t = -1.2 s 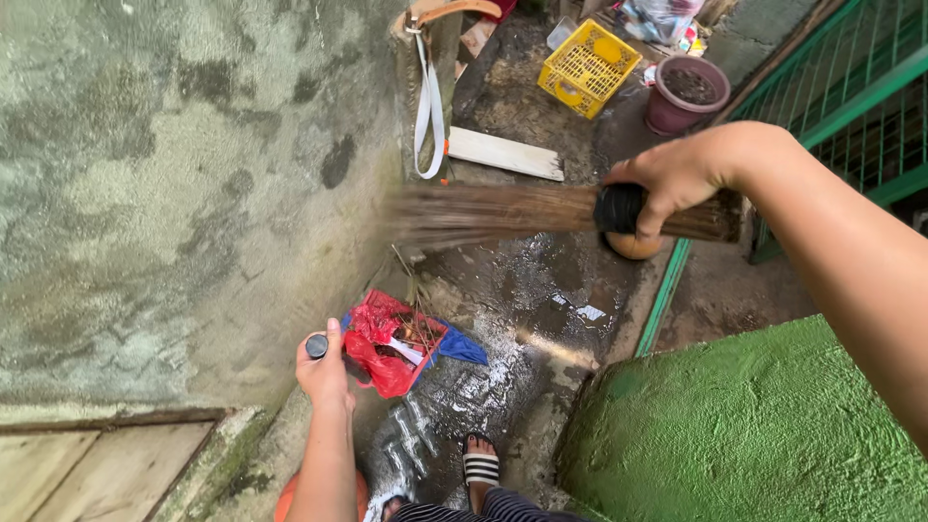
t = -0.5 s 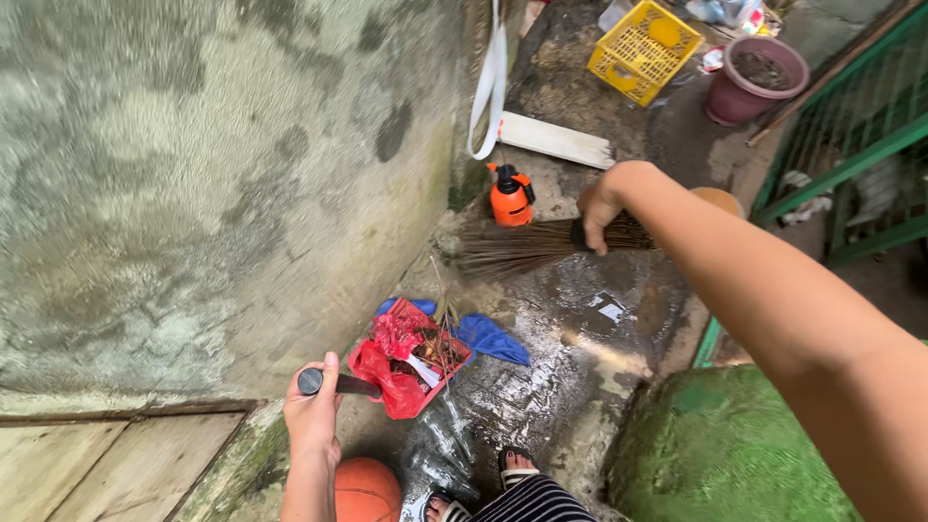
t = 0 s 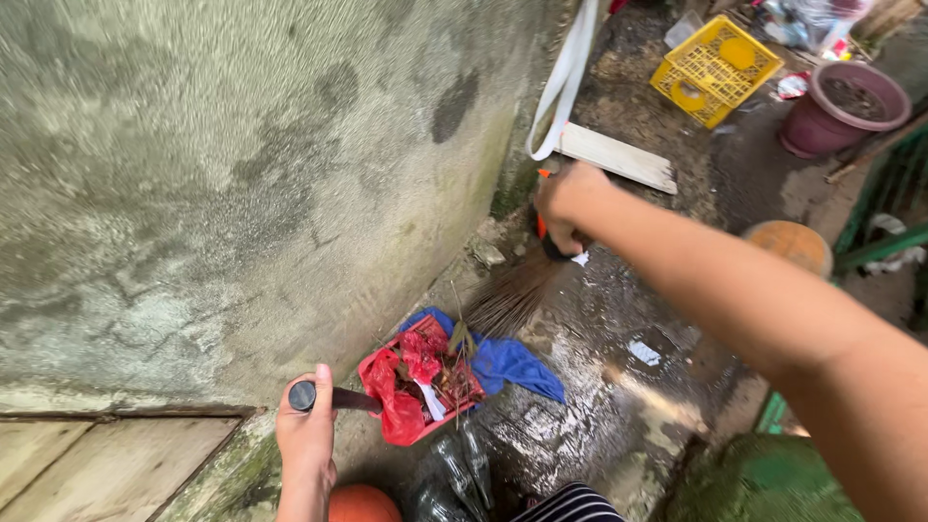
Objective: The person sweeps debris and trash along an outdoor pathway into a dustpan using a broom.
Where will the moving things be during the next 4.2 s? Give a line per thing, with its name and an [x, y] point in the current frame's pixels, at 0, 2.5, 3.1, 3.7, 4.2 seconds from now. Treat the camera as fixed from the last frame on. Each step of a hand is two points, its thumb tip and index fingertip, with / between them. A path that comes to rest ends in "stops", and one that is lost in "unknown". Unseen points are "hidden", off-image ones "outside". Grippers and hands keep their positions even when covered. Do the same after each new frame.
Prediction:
brown stick broom: [536, 268] hidden [439, 148] [425, 146] [435, 119]
red long-handled dustpan with trash: [420, 380] [401, 314] [396, 311] [372, 297] [368, 295]
left hand: [323, 369]/[328, 382] [329, 166]/[296, 176] [329, 160]/[294, 170] [286, 144]/[253, 163] [203, 170]/[172, 148]

